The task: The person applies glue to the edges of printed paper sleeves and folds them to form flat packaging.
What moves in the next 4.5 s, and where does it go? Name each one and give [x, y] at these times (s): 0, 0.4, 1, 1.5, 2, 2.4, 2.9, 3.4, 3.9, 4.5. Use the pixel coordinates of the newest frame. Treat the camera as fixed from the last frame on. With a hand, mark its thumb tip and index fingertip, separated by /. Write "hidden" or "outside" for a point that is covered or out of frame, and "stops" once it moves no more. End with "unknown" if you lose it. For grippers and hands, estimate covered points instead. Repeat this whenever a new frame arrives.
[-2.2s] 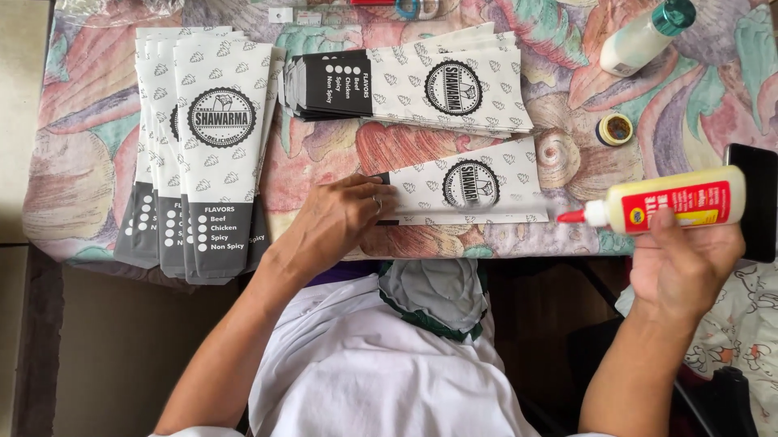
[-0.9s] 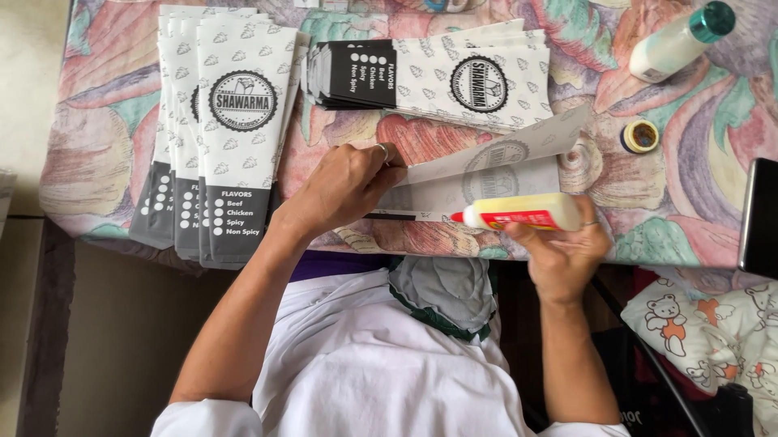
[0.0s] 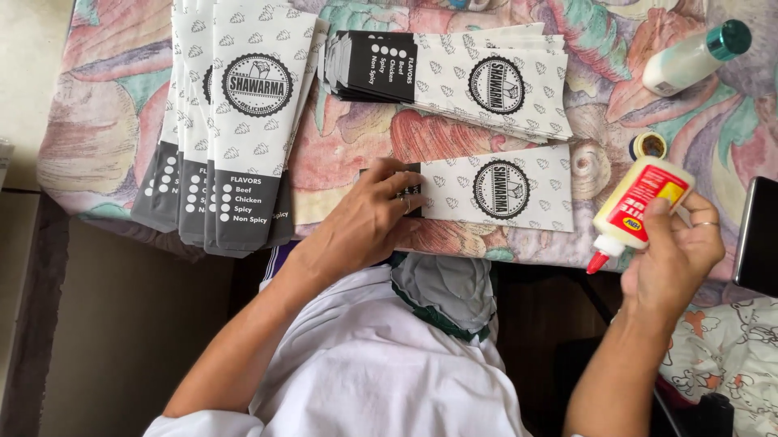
printed shawarma paper sleeve: [474, 191] [475, 189] [474, 188] [475, 188] [475, 189] [473, 192] [463, 190] [461, 191] [460, 206] [462, 207]
left hand: [421, 219]/[423, 199] [371, 215]/[386, 205] [374, 219]/[387, 207] [375, 226]/[405, 206] [381, 227]/[399, 214] [395, 228]/[392, 234] [430, 192]/[437, 184] [359, 201]/[347, 196] [404, 227]/[401, 184] [399, 229]/[423, 200]
right hand: [656, 199]/[674, 193] [571, 216]/[570, 222] [545, 221]/[541, 221] [545, 221]/[541, 222] [556, 220]/[526, 224] [455, 205]/[454, 176] [457, 225]/[463, 158] [458, 225]/[463, 157] [428, 259]/[425, 177] [495, 269]/[528, 179]

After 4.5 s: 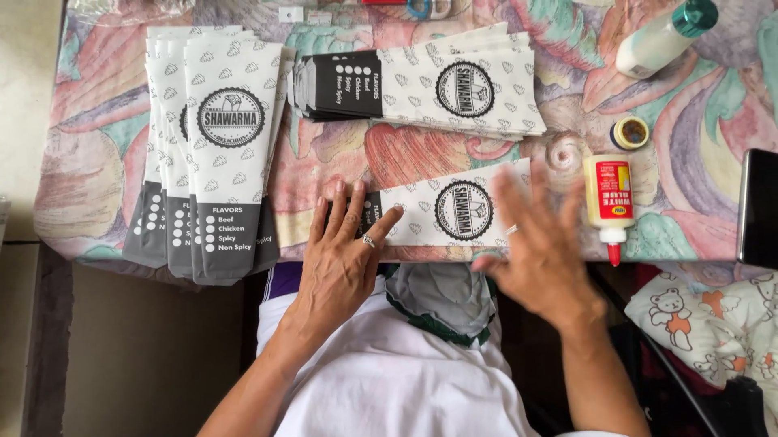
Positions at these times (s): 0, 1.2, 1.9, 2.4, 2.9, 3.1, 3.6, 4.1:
white glue bottle with red nozzle: [609, 198] [609, 198] [654, 201] [640, 236] [562, 215] [610, 218] [580, 220] [419, 214]
printed shawarma paper sleeve: [435, 211] [223, 146] stops
printed shawarma paper sleeve: [425, 87] [442, 163] [451, 193] [452, 192] [457, 189] [457, 188] [456, 187] [447, 179]
left hand: [378, 239]/[399, 208] [266, 178]/[254, 161] [395, 225]/[411, 206] [394, 224]/[409, 202] [393, 188]/[388, 186] [393, 187]/[386, 184] [390, 183]/[381, 186] [388, 178]/[386, 181]
right hand: [474, 271]/[498, 177] [500, 189]/[488, 180] [634, 210]/[669, 196] [629, 249]/[668, 220] [554, 222]/[585, 213] [598, 224]/[639, 212] [571, 224]/[607, 217] [415, 228]/[442, 212]

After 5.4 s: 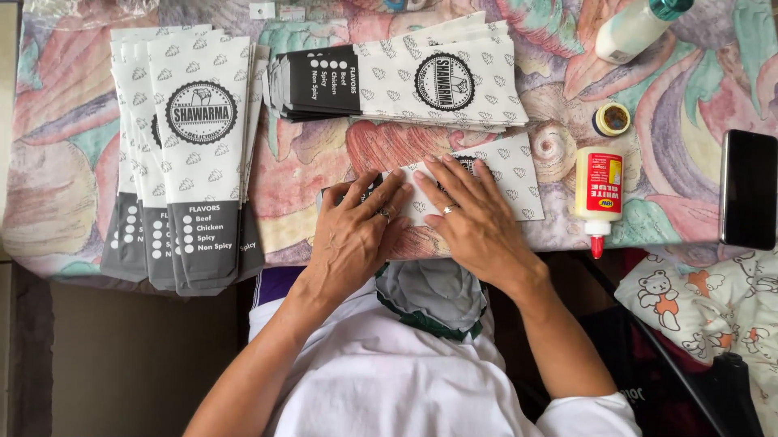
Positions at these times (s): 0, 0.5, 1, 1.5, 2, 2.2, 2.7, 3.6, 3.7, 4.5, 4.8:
white glue bottle with red nozzle: [599, 191] [599, 191] [599, 191] [599, 191] [599, 191] [599, 196] [594, 216] [556, 213] [514, 214] [579, 204] [615, 221]
printed shawarma paper sleeve: [435, 189] [431, 190] [421, 198] [214, 143] [199, 166] stops
printed shawarma paper sleeve: [404, 81] [404, 81] [404, 81] [404, 92] [428, 188] [433, 188] [443, 186] stops
left hand: [405, 218]/[410, 185] [345, 241]/[291, 194] [402, 257]/[415, 220] [170, 181]/[124, 153] [379, 226]/[383, 199] [377, 224]/[390, 199] [377, 188]/[372, 193] [372, 179]/[352, 187] [367, 177]/[363, 179] [368, 181]/[347, 190] [370, 185]/[358, 187]
right hand: [423, 216]/[417, 176] [479, 196]/[504, 140] [512, 178]/[560, 127] [457, 129]/[447, 113] [564, 184]/[589, 154] [579, 200]/[651, 158] [591, 224]/[634, 202] [551, 216]/[588, 202] [508, 223]/[543, 206] [578, 213]/[605, 196] [614, 219]/[646, 228]

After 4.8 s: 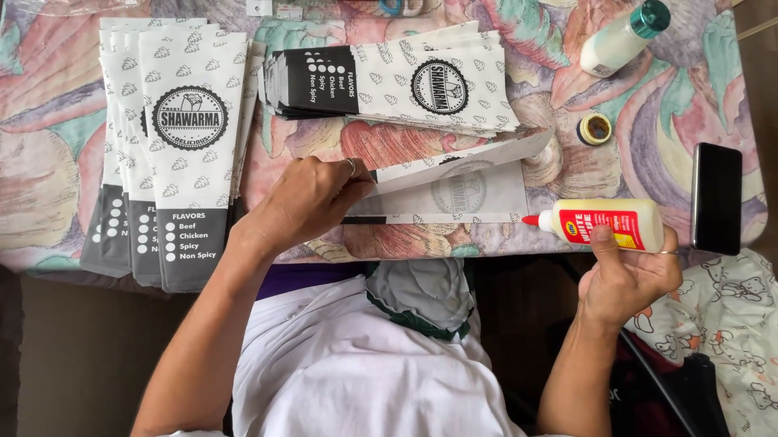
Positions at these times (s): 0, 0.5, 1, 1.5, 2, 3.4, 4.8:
white glue bottle with red nozzle: [602, 225] [602, 207] [592, 204] [592, 204] [592, 204] [592, 204] [616, 215]
printed shawarma paper sleeve: [438, 186] [434, 189] [433, 187] [431, 189] [427, 196] [192, 153] [192, 153]
printed shawarma paper sleeve: [401, 83] [401, 83] [401, 83] [401, 83] [401, 83] [433, 192] [448, 188]
left hand: [367, 185]/[356, 187] [387, 215]/[391, 196] [392, 213]/[395, 199] [395, 214]/[407, 181] [382, 238]/[368, 179] [348, 204]/[350, 188] [380, 185]/[367, 189]
right hand: [600, 223]/[630, 232] [604, 189]/[614, 186] [405, 277]/[418, 206] [484, 213]/[506, 175] [465, 213]/[504, 148] [471, 230]/[475, 201] [604, 216]/[644, 220]

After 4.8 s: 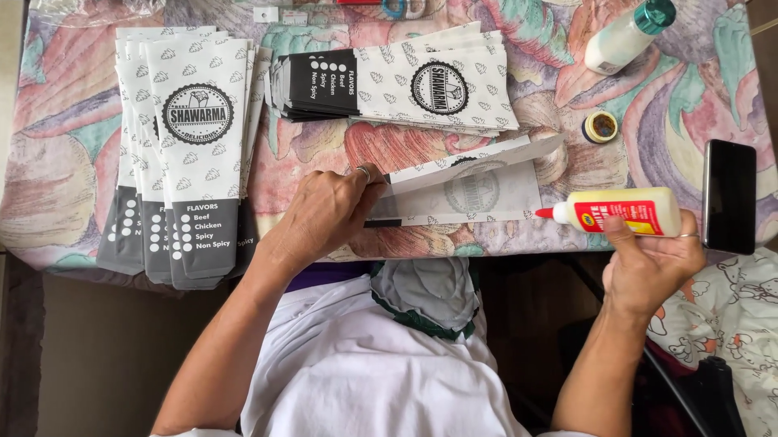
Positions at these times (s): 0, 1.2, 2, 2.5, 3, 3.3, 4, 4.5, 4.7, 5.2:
white glue bottle with red nozzle: [617, 214] [494, 211] [541, 244] [609, 229] [606, 206] [606, 206] [615, 200] [568, 216] [547, 206] [581, 205]
printed shawarma paper sleeve: [450, 188] [442, 186] [435, 191] [421, 190] [326, 155] [207, 146] stops
printed shawarma paper sleeve: [400, 85] [400, 85] [400, 85] [400, 85] [400, 85] [397, 121] [421, 188] [437, 187] [436, 183] [431, 182]
left hand: [379, 185]/[367, 189] [386, 195]/[375, 187] [398, 253]/[407, 213] [384, 260]/[376, 223] [282, 212]/[252, 169] [184, 189]/[147, 169] [387, 217]/[386, 203] [380, 195]/[375, 199] [373, 183]/[368, 190] [366, 186]/[365, 182]
right hand: [606, 215]/[647, 219] [501, 224]/[525, 188] [568, 240]/[549, 201] [619, 216]/[623, 202] [523, 128]/[524, 102] [473, 152]/[463, 140] [594, 210]/[623, 196] [561, 222]/[600, 201] [531, 218]/[570, 199] [569, 209]/[611, 195]

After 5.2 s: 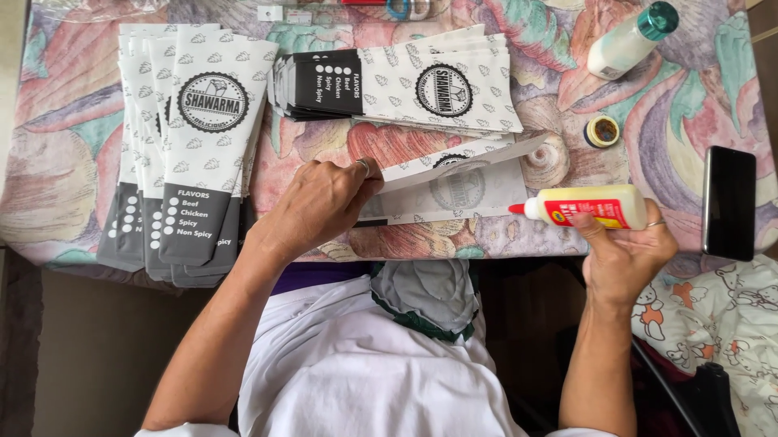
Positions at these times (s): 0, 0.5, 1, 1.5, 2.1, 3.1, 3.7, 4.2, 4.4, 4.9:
white glue bottle with red nozzle: [585, 209] [417, 217] [547, 200] [589, 196] [589, 196] [589, 196] [589, 196] [589, 196] [589, 196] [599, 191]
printed shawarma paper sleeve: [435, 183] [429, 175] [415, 187] [420, 189] [421, 188] [423, 189] [412, 197] [237, 137] [198, 156] [201, 148]
printed shawarma paper sleeve: [405, 87] [405, 87] [405, 87] [405, 87] [405, 87] [405, 87] [405, 87] [405, 85] [415, 144] [442, 198]
left hand: [369, 185]/[368, 182] [374, 174]/[367, 180] [374, 217]/[376, 198] [381, 223]/[380, 211] [378, 229]/[387, 216] [397, 228]/[356, 165] [414, 256]/[411, 214] [196, 169]/[158, 132] [171, 166]/[149, 150] [398, 227]/[402, 215]
right hand: [571, 213]/[614, 200] [414, 229]/[440, 213] [562, 207]/[578, 192] [529, 197]/[533, 197] [492, 210]/[490, 210] [464, 217]/[482, 146] [548, 206]/[516, 158] [443, 135]/[449, 98] [475, 168]/[462, 159] [579, 213]/[636, 172]

